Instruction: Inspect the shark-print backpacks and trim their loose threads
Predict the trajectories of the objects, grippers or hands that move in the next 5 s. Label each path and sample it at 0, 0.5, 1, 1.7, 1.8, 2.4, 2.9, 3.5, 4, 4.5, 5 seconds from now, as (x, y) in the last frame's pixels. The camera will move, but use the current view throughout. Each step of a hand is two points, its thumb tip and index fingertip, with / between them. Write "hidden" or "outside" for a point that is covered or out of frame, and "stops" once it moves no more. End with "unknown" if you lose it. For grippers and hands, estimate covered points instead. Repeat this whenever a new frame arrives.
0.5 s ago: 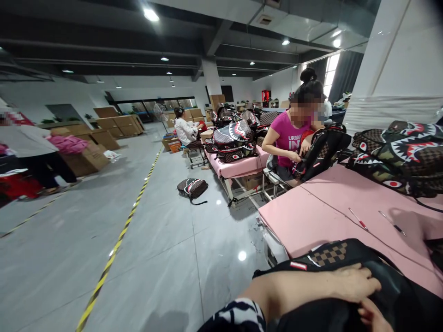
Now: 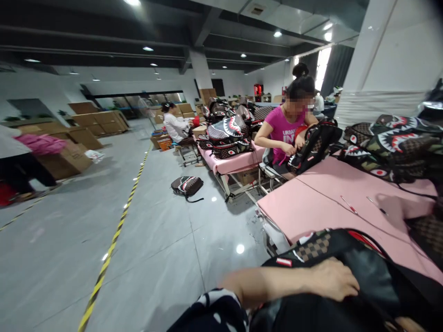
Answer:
shark-print backpack with black padded back: (340, 300) outside outside outside outside outside outside outside outside outside (351, 329)
small thread snips: hidden outside outside hidden hidden hidden hidden hidden hidden outside (397, 298)

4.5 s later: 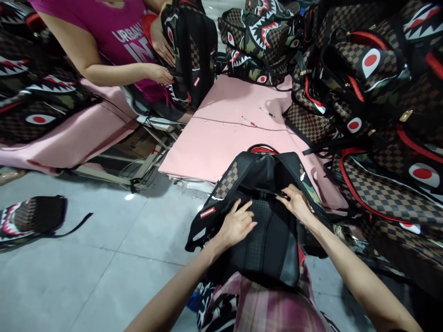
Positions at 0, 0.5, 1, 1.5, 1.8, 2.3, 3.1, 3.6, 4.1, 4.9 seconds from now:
shark-print backpack with black padded back: (262, 217) (266, 203) (265, 204) (283, 196) (281, 194) (286, 192) (282, 170) stops
small thread snips: (283, 196) (284, 167) (299, 205) (320, 259) (309, 260) (289, 262) (278, 233) (271, 216) hidden hidden
left hand: (252, 222)/(252, 224) (247, 262)/(250, 240) (244, 266)/(245, 239) (275, 248)/(273, 234) (275, 247)/(273, 233) (284, 239)/(278, 228) (256, 213)/(259, 215) (249, 209)/(252, 208) (250, 208)/(252, 208) (253, 206)/(255, 204)
right hand: (277, 194)/(280, 195) (286, 165)/(283, 167) (312, 234)/(305, 230) (315, 259)/(312, 244) (279, 266)/(274, 251) (285, 254)/(280, 246) (267, 215)/(261, 216) (269, 218)/(270, 210) (265, 215)/(267, 210) (264, 212)/(265, 210)

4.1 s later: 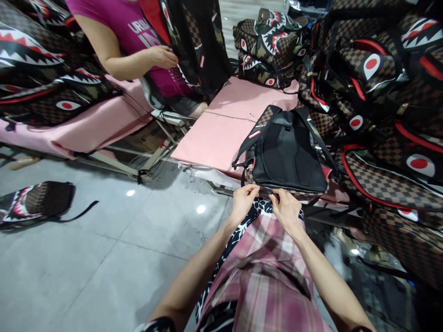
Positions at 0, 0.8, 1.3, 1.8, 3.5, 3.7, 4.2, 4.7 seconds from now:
shark-print backpack with black padded back: (287, 152) (289, 151) (288, 151) (286, 152) (291, 170) (288, 172) (283, 176) (286, 175)
small thread snips: hidden hidden (265, 191) (261, 187) (338, 211) (341, 206) (305, 213) (352, 215)
left hand: (259, 187)/(260, 189) (261, 186)/(262, 186) (240, 189)/(243, 175) (252, 188)/(259, 175) (268, 192)/(267, 189) (266, 192)/(266, 189) (262, 196)/(265, 194) (261, 198)/(264, 197)
right hand: (272, 195)/(274, 192) (271, 192)/(271, 192) (265, 195)/(266, 184) (259, 187)/(259, 182) (328, 209)/(324, 204) (331, 201)/(326, 197) (306, 208)/(303, 211) (339, 206)/(336, 211)

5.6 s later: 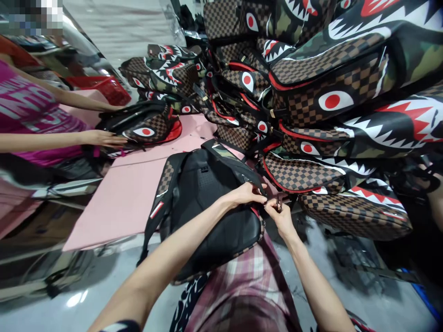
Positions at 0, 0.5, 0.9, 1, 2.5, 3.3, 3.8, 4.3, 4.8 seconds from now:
shark-print backpack with black padded back: (210, 207) (204, 218) (207, 220) (206, 222) (205, 221) (204, 223) (207, 221) (204, 224) (203, 223)
small thread snips: (278, 205) (270, 208) (280, 230) (282, 230) (270, 233) (276, 222) (275, 222) (264, 241) (270, 240)
left hand: (267, 201)/(269, 193) (257, 199)/(246, 200) (258, 218)/(255, 224) (257, 219)/(257, 219) (256, 225)/(258, 230) (252, 237)/(254, 237) (252, 239)/(252, 241) (249, 244)/(250, 248) (252, 246)/(255, 243)
right hand: (266, 207)/(267, 210) (258, 211)/(260, 216) (267, 233)/(269, 237) (268, 233)/(270, 236) (269, 234)/(270, 232) (266, 221)/(270, 227) (264, 224)/(268, 227) (255, 239)/(261, 248) (257, 243)/(259, 246)

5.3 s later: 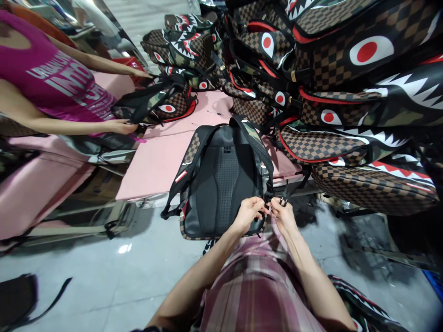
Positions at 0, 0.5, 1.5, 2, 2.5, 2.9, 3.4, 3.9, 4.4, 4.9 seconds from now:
small thread snips: (283, 201) (283, 200) (285, 197) (285, 198) (286, 199) (287, 196) (288, 196) (296, 190) (272, 213) (292, 207)
left hand: (266, 202)/(264, 208) (268, 196)/(267, 204) (268, 188)/(271, 186) (269, 187)/(272, 188) (274, 190)/(272, 189) (276, 184)/(267, 193) (273, 182)/(265, 190) (274, 182)/(266, 190) (274, 183)/(266, 190) (269, 183)/(268, 190)
right hand: (270, 201)/(270, 205) (271, 201)/(271, 204) (273, 195)/(272, 194) unknown

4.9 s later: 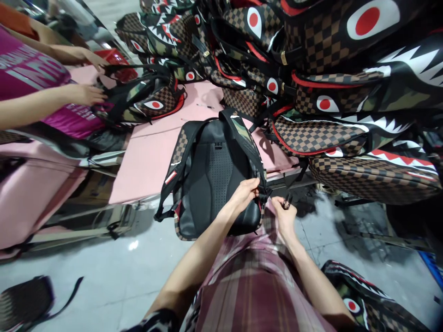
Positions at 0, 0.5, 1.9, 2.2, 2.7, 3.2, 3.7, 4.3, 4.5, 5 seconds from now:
small thread snips: (287, 202) (270, 196) (267, 202) (266, 201) (276, 190) (276, 183) (278, 189) (283, 190) stops
left hand: (262, 179)/(262, 187) (252, 186)/(254, 179) (255, 185)/(259, 188) (257, 184)/(259, 188) (269, 181)/(261, 184) (270, 171)/(262, 180) stops
right hand: (271, 201)/(269, 200) (256, 198)/(258, 194) (274, 207)/(272, 205) (276, 205)/(273, 204) (264, 192)/(264, 194) (269, 186)/(274, 194) (273, 189)/(274, 186) (281, 192)/(283, 189) stops

